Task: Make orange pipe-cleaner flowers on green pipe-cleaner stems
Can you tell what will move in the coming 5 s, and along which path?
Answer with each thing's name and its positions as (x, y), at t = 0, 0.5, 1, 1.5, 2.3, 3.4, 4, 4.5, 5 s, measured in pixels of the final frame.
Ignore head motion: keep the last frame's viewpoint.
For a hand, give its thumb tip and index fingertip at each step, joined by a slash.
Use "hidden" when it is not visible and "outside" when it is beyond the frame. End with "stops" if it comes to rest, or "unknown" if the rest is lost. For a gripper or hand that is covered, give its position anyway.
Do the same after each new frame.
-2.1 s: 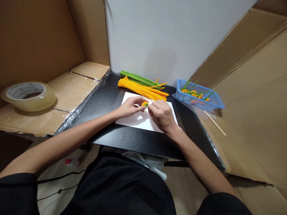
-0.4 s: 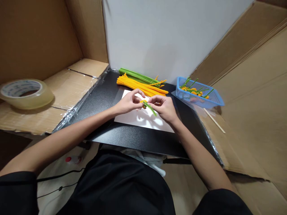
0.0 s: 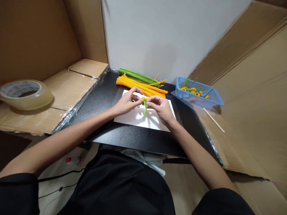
orange pipe-cleaner flower with green stem: (145, 103) (147, 101) (146, 100) (144, 99) (143, 101) (139, 102) (139, 99) (135, 104) (134, 104)
left hand: (147, 101)/(142, 96) (144, 100)/(144, 100) (148, 98)/(145, 103) (143, 97)/(142, 97) (142, 98)/(141, 97) (140, 105)/(141, 103) (142, 103)/(140, 101) (143, 88)/(136, 104) (146, 89)/(134, 104)
right hand: (145, 103)/(148, 102) (146, 100)/(149, 100) (149, 101)/(150, 101) (147, 101)/(147, 99) (142, 104)/(144, 99) (148, 105)/(142, 103) (148, 103)/(142, 101) (145, 107)/(138, 104) (144, 108)/(137, 107)

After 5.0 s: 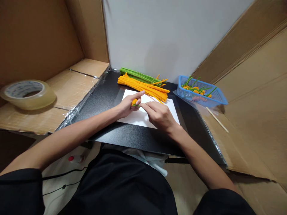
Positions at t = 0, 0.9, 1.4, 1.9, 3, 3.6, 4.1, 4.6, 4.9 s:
orange pipe-cleaner flower with green stem: (135, 104) (146, 101) (148, 102) (147, 99) (144, 103) (143, 105) (144, 103) (144, 104) (148, 103)
left hand: (148, 88)/(136, 103) (148, 99)/(144, 98) (149, 99)/(144, 99) (147, 97)/(145, 100) (147, 98)/(143, 98) (147, 98)/(142, 99) (147, 97)/(142, 99) (146, 97)/(138, 97) (147, 97)/(141, 96)
right hand: (146, 107)/(138, 106) (148, 99)/(149, 100) (147, 101)/(149, 102) (148, 102)/(149, 102) (147, 102)/(146, 103) (143, 104)/(144, 105) (143, 103)/(144, 104) (142, 101)/(144, 104) (144, 102)/(143, 101)

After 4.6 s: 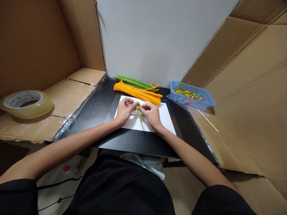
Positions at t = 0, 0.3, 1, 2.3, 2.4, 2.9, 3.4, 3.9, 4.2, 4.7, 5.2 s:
orange pipe-cleaner flower with green stem: (138, 109) (142, 108) (141, 105) (142, 103) (142, 103) (195, 78) hidden hidden hidden hidden hidden
bundle of orange pipe cleaners: (137, 93) (137, 93) (137, 93) (137, 93) (137, 93) (137, 93) (138, 92) (140, 93) (142, 96) (150, 102) (151, 98)
left hand: (140, 103)/(133, 102) (140, 103)/(136, 102) (142, 107)/(144, 106) (141, 103)/(138, 103) (142, 104)/(138, 104) (133, 102)/(133, 101) (129, 95)/(131, 90) (128, 96)/(130, 99) (130, 98)/(135, 92) (131, 99)/(135, 95) (135, 95)/(138, 91)
right hand: (137, 106)/(139, 108) (138, 107)/(137, 106) (140, 104)/(141, 105) (143, 103)/(141, 102) (144, 102)/(144, 101) (195, 80)/(197, 69) (148, 100)/(149, 94) (142, 103)/(141, 92) (147, 103)/(145, 96) (143, 107)/(139, 90) (146, 105)/(143, 99)

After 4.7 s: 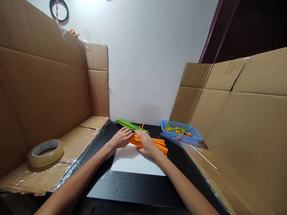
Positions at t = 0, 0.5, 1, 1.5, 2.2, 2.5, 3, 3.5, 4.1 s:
bundle of orange pipe cleaners: (143, 142) (143, 139) (152, 118) (148, 122) (135, 128) (137, 128) (136, 125) (138, 126) (142, 126)
bundle of green pipe cleaners: (132, 126) (132, 126) (139, 126) (139, 123) (139, 120) stops
left hand: (129, 140)/(133, 136) (132, 136)/(134, 133) (131, 130)/(132, 119) (132, 117)/(132, 113) (124, 131)/(125, 128) (127, 132)/(127, 129) (129, 130)/(129, 123) (130, 129)/(129, 123) (130, 128)/(130, 122)
right hand: (140, 146)/(135, 132) (142, 144)/(139, 139) (148, 117)/(149, 113) (148, 124)/(144, 121) (144, 133)/(141, 129) (148, 133)/(143, 129) (146, 131)/(143, 123) (131, 130)/(134, 128) (133, 125)/(133, 125)

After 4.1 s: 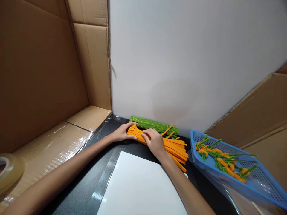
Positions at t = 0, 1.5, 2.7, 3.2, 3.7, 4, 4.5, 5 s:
bundle of orange pipe cleaners: (157, 142) (154, 141) (162, 165) stops
single orange pipe cleaner: hidden hidden (135, 181) (146, 190) (136, 144) (132, 142) (87, 158) (137, 137)
single orange pipe cleaner: hidden hidden (150, 154) (182, 196) outside hidden (160, 141) (153, 163)
left hand: (137, 139)/(138, 126) (136, 136)/(135, 129) (134, 113)/(135, 128) (152, 137)/(158, 146) (155, 144)/(146, 150) (155, 141)/(146, 148) (151, 140)/(154, 134) (158, 145)/(151, 133)
right hand: (143, 134)/(142, 134) (153, 134)/(158, 140) (137, 154)/(135, 140) (206, 129)/(185, 124) (160, 143)/(152, 134) (159, 147)/(152, 136) (157, 144)/(149, 141) (155, 145)/(151, 132)

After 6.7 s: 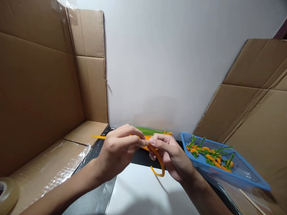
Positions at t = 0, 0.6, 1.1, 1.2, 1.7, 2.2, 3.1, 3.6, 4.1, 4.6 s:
single orange pipe cleaner: (104, 137) (106, 131) (107, 135) (109, 134) (96, 131) (99, 136) (106, 133) (98, 130) (89, 130) (101, 134)
single orange pipe cleaner: (162, 167) (167, 178) (175, 183) (176, 183) (162, 181) (181, 186) (188, 166) (195, 187) (188, 181) (153, 136)
left hand: (142, 140)/(149, 147) (137, 139)/(144, 140) (139, 140)/(146, 142) (141, 144)/(144, 146) (135, 141)/(139, 139) (137, 141)/(138, 145) (137, 149)/(143, 149) (139, 149)/(139, 150) (134, 134)/(137, 137) (134, 139)/(132, 143)
right hand: (148, 139)/(154, 151) (146, 138)/(145, 136) (146, 137)/(146, 145) (143, 141)/(146, 149) (139, 143)/(140, 143) (144, 146)/(143, 147) (144, 147)/(147, 151) (143, 146)/(146, 150) (166, 121)/(160, 126) (175, 156)/(169, 150)

